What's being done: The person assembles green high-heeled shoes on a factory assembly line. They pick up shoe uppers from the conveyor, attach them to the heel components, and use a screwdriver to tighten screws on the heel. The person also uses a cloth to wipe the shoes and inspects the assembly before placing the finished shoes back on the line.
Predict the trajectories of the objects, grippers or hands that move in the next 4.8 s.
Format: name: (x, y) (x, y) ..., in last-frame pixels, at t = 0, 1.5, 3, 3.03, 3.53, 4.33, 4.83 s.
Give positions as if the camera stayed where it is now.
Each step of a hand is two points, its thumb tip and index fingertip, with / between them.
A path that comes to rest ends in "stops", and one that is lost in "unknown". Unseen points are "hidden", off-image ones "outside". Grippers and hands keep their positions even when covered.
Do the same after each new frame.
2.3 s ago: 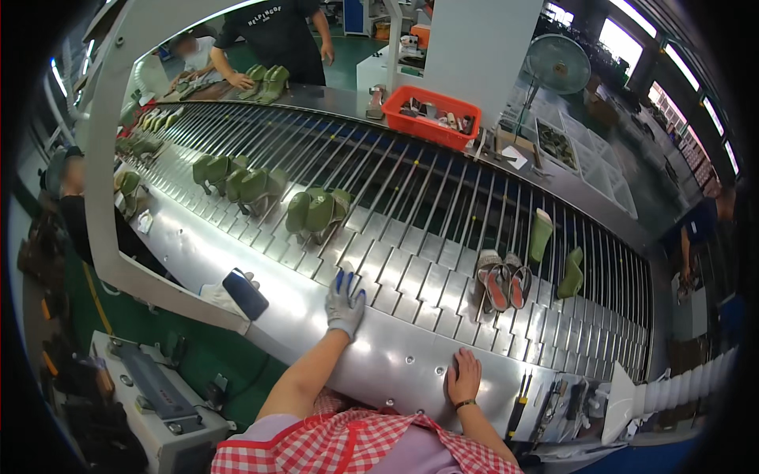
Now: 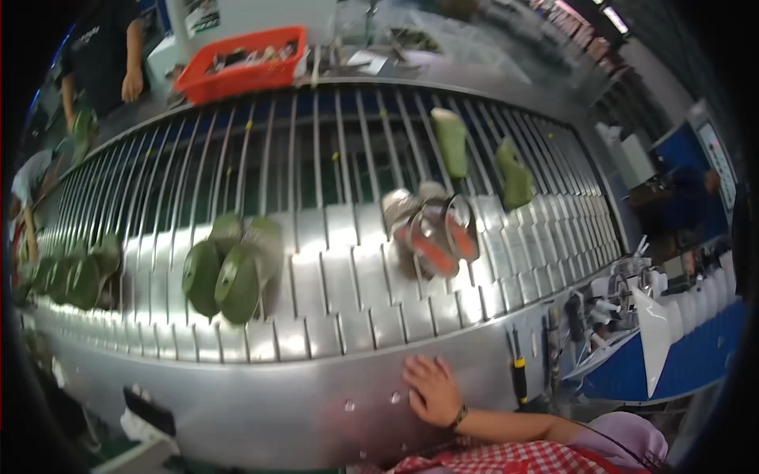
high-heeled sandal on a green last: (209, 265) (209, 265) (179, 399) (189, 404) (201, 402) (202, 417) (196, 419)
left hand: (337, 437)/(330, 434) outside (179, 433)/(163, 406) (189, 437)/(171, 412) (206, 437)/(186, 414) (225, 447)/(186, 414) (224, 450)/(183, 415)
right hand: (414, 387)/(407, 368) (405, 388)/(399, 371) (391, 465)/(397, 441) (397, 470)/(402, 451) (424, 464)/(427, 454) outside (350, 446)/(370, 423)

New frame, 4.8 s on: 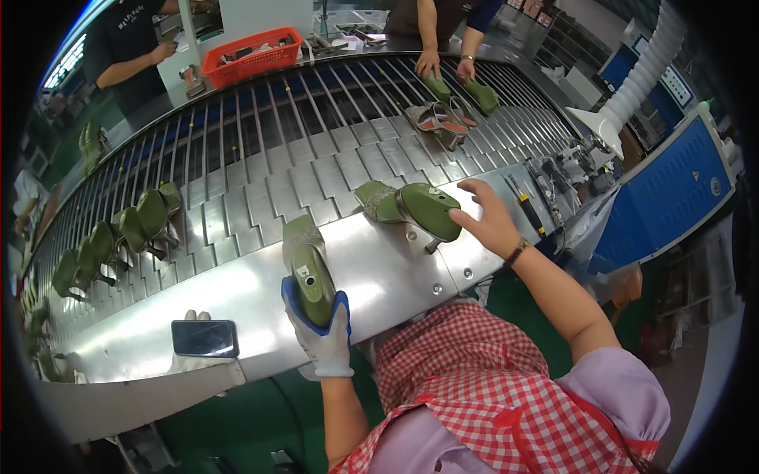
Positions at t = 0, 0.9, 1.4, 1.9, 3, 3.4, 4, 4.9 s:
metallic high-heeled sandal with rhinestone strap: (397, 211) (395, 231) (439, 233) (509, 263) (451, 329) (453, 317) (443, 279) (492, 302)
green plastic shoe last: (417, 207) (420, 229) (445, 244) (496, 268) (446, 329) (449, 320) (444, 280) (472, 304)
left hand: (340, 300)/(288, 283) (412, 261)/(412, 243) (485, 249)/(473, 211) (559, 276)/(529, 237) (525, 313)/(485, 273) (510, 313)/(445, 285) (503, 316)/(453, 229) (478, 272)/(512, 254)
right hand: (454, 213)/(459, 188) (459, 237)/(444, 203) (552, 257)/(554, 235) (568, 265)/(577, 247) (547, 278)/(558, 265) (540, 265)/(547, 254) (547, 239)/(539, 238) (536, 231)/(523, 210)

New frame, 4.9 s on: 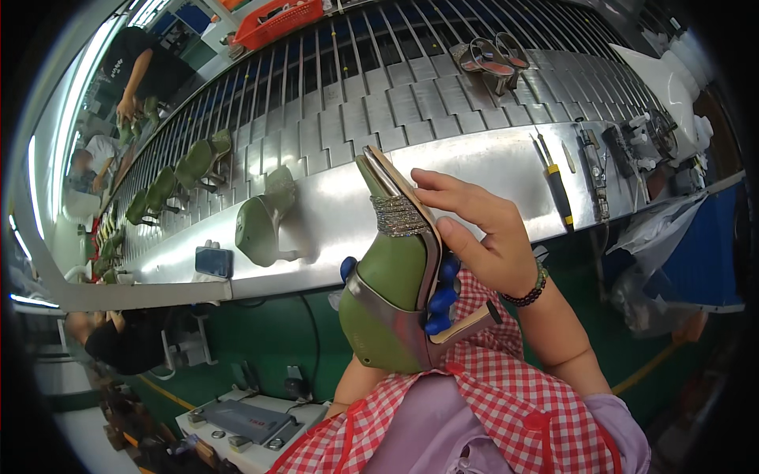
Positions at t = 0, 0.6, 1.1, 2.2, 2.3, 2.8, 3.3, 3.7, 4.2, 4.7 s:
metallic high-heeled sandal with rhinestone strap: (417, 284) (373, 189) (373, 195) (391, 224) (392, 217) (391, 211) (391, 201) (318, 132) (344, 213) (341, 217)
green plastic shoe last: (389, 278) (385, 182) (404, 194) (418, 220) (420, 219) (417, 218) (421, 229) (436, 265) (422, 125) (382, 61)
left hand: (362, 250)/(439, 241) (382, 232)/(336, 177) (322, 212)/(344, 242) (339, 215)/(346, 249) (339, 213)/(346, 250) (347, 214)/(353, 248) (346, 202)/(354, 232) (291, 166)/(306, 184) (332, 233)/(344, 230) (304, 261)/(309, 250)
right hand: (443, 223)/(424, 193) (414, 265)/(422, 211) (414, 269)/(421, 216) (429, 300)/(417, 239) (433, 303)/(413, 247) (440, 296)/(414, 260) (434, 292)/(410, 270) (467, 305)/(441, 286) (435, 144)/(442, 141) (559, 190)/(551, 173)

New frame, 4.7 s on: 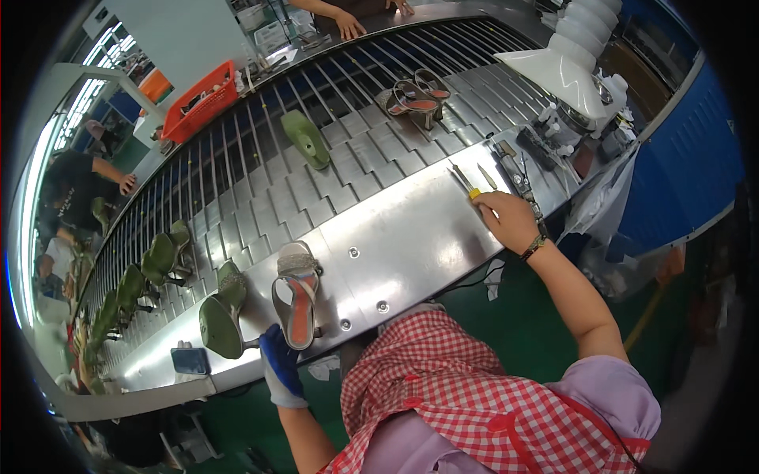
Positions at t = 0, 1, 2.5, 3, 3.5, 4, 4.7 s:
metallic high-heeled sandal with rhinestone strap: (298, 294) (286, 301) (320, 302) (316, 302) (315, 307) (282, 322) (212, 317)
yellow and black screwdriver-like tool: (477, 197) (478, 207) (402, 326) (403, 339) (392, 347) (401, 407) (445, 241)
left hand: (276, 339)/(279, 329) (289, 331)/(302, 292) (330, 359)/(344, 320) (322, 361)/(339, 320) (320, 366)/(338, 326) (292, 364)/(294, 312) (224, 357)/(223, 309)
right hand: (483, 210)/(471, 197) (488, 220)/(477, 206) (435, 349)/(413, 326) (439, 365)/(418, 342) (425, 370)/(404, 351) (432, 413)/(413, 404) (467, 260)/(446, 256)

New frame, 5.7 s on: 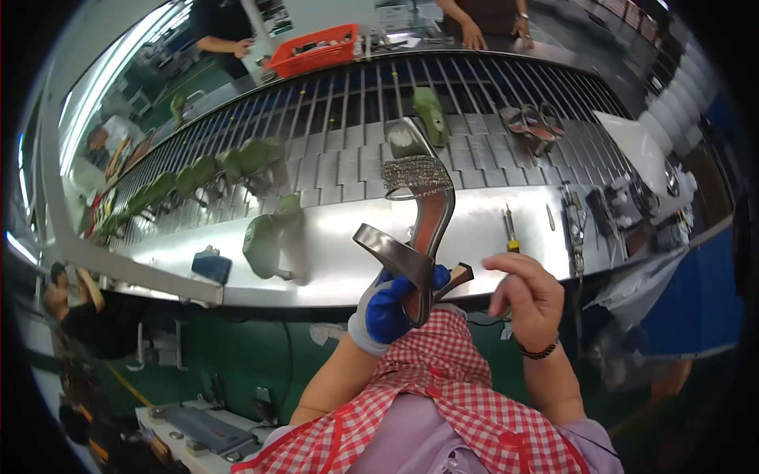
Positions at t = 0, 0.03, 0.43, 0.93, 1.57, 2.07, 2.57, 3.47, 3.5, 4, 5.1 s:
metallic high-heeled sandal with rhinestone strap: (425, 223) (431, 224) (448, 231) (449, 254) (444, 257) (425, 215) (472, 239) (472, 229) (472, 229) (431, 234) (425, 121)
left hand: (398, 281)/(423, 254) (406, 284)/(431, 259) (420, 289)/(436, 265) (425, 296)/(453, 277) (421, 296)/(450, 282) (433, 295)/(408, 242) (448, 327)/(433, 300) (448, 345)/(450, 332) (447, 343)/(449, 330) (426, 279)/(406, 256) (271, 251)/(225, 241)
right hand: (519, 278)/(505, 261) (505, 280)/(487, 260) (443, 287)/(440, 258) (460, 254)/(454, 236) (455, 258)/(450, 235) (443, 272)/(437, 251) (459, 276)/(442, 267) (469, 273)/(443, 257) (467, 272)/(442, 257) (449, 264)/(442, 255) (452, 276)/(448, 274)

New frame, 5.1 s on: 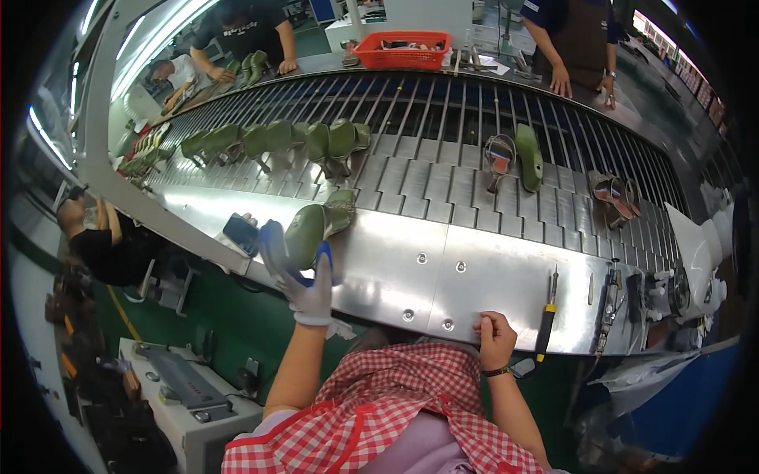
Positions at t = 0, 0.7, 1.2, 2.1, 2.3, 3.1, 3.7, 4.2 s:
high-heeled sandal on a green last: (317, 228) (419, 277) (413, 282) (410, 278) (409, 279) (396, 275) (363, 261) (403, 274)
left hand: (322, 250)/(279, 228) (407, 317)/(419, 275) (402, 323)/(415, 284) (395, 324)/(405, 280) (399, 323)/(408, 280) (390, 317)/(398, 271) (322, 274)/(350, 268) (331, 295)/(376, 288)
right hand: (486, 318)/(482, 316) (452, 310)/(455, 293) (433, 310)/(437, 300) (430, 308)/(426, 296) (427, 296)/(428, 287) (421, 293)/(426, 289) (478, 274)/(479, 272) (477, 268)/(483, 258)

